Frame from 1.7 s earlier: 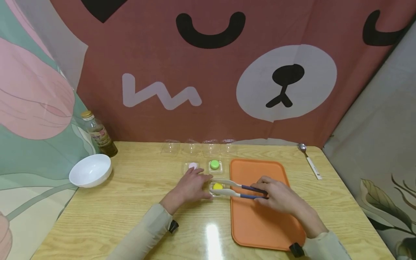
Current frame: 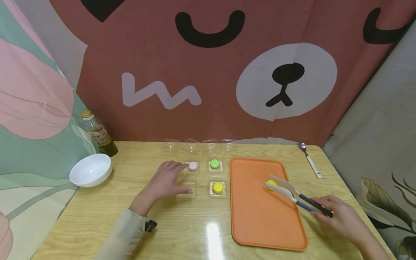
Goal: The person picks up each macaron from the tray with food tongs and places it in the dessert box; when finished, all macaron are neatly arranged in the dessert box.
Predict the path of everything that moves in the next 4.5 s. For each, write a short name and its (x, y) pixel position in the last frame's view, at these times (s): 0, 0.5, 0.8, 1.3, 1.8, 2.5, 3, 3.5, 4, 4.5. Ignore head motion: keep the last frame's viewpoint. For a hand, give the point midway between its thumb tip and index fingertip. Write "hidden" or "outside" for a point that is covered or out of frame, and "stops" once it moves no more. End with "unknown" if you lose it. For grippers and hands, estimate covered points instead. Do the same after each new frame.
blue-handled food tongs: (307, 203) (309, 206) (309, 206) (308, 205) (308, 205) (306, 199) (295, 187) (278, 178) (260, 176) (244, 180)
yellow macaron: (272, 185) (272, 185) (272, 185) (272, 185) (271, 185) (269, 177) (255, 167) (239, 163) (221, 164) (204, 173)
left hand: (192, 178) (185, 187) (185, 188) (185, 188) (187, 188) stops
right hand: (313, 208) (316, 211) (316, 212) (315, 212) (314, 212) (312, 203) (299, 191) (283, 183) (265, 179) (246, 182)

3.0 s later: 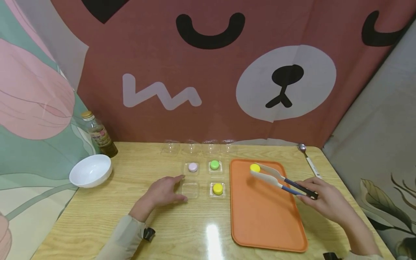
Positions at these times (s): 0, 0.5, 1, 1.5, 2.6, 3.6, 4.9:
blue-handled food tongs: (294, 188) (278, 179) (260, 177) (244, 181) (228, 190) stops
yellow macaron: (255, 168) (239, 163) (221, 165) (204, 174) (190, 187) stops
right hand: (299, 192) (282, 184) (264, 180) (246, 183) (230, 191) stops

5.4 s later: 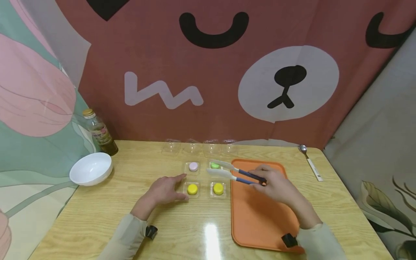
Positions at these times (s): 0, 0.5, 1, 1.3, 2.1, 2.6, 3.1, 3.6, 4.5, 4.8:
blue-handled food tongs: (247, 178) (282, 172) (305, 179) (312, 183) (317, 188) (317, 189) (315, 192) (315, 197) (315, 199) (316, 201)
right hand: (251, 180) (285, 176) (308, 182) (317, 186) (324, 191) (323, 192) (320, 193) (316, 196) (317, 194) (317, 180)

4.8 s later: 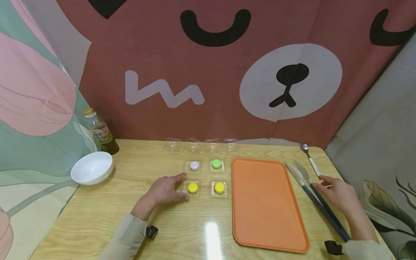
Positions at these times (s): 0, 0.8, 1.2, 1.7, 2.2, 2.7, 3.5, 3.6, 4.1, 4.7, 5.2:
clear plastic dome lid: (231, 146) (231, 146) (231, 146) (231, 146) (231, 146) (231, 146) (231, 146) (231, 146) (238, 146) (221, 147) (213, 149)
right hand: (319, 180) (279, 153) (263, 147) (249, 146) (244, 148) (243, 147) (241, 147) (242, 146) (250, 144) (233, 147) (225, 152)

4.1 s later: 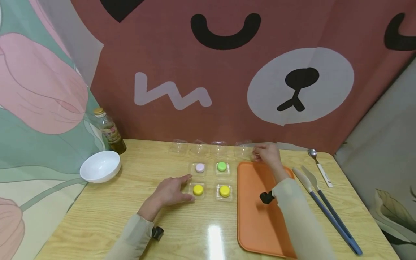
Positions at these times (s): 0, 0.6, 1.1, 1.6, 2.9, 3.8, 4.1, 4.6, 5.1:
clear plastic dome lid: (244, 149) (227, 150) (220, 151) (218, 157) (210, 167) (202, 179) (199, 181) (198, 186) (197, 187)
left hand: (195, 187) (195, 187) (194, 187) (193, 187) (205, 167) (199, 175) (196, 178) (194, 185) (193, 186)
right hand: (256, 147) (240, 150) (231, 155) (227, 159) (222, 165) (212, 184) (207, 185) (204, 188) (203, 189)

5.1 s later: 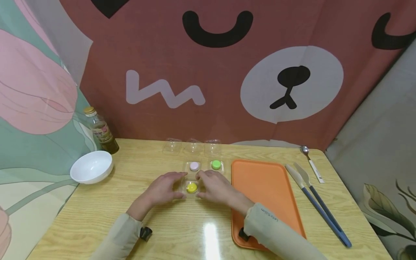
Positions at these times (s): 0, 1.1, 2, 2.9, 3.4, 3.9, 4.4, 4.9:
right hand: (198, 188) (198, 188) (202, 186) (223, 141) (228, 140) (226, 142) stops

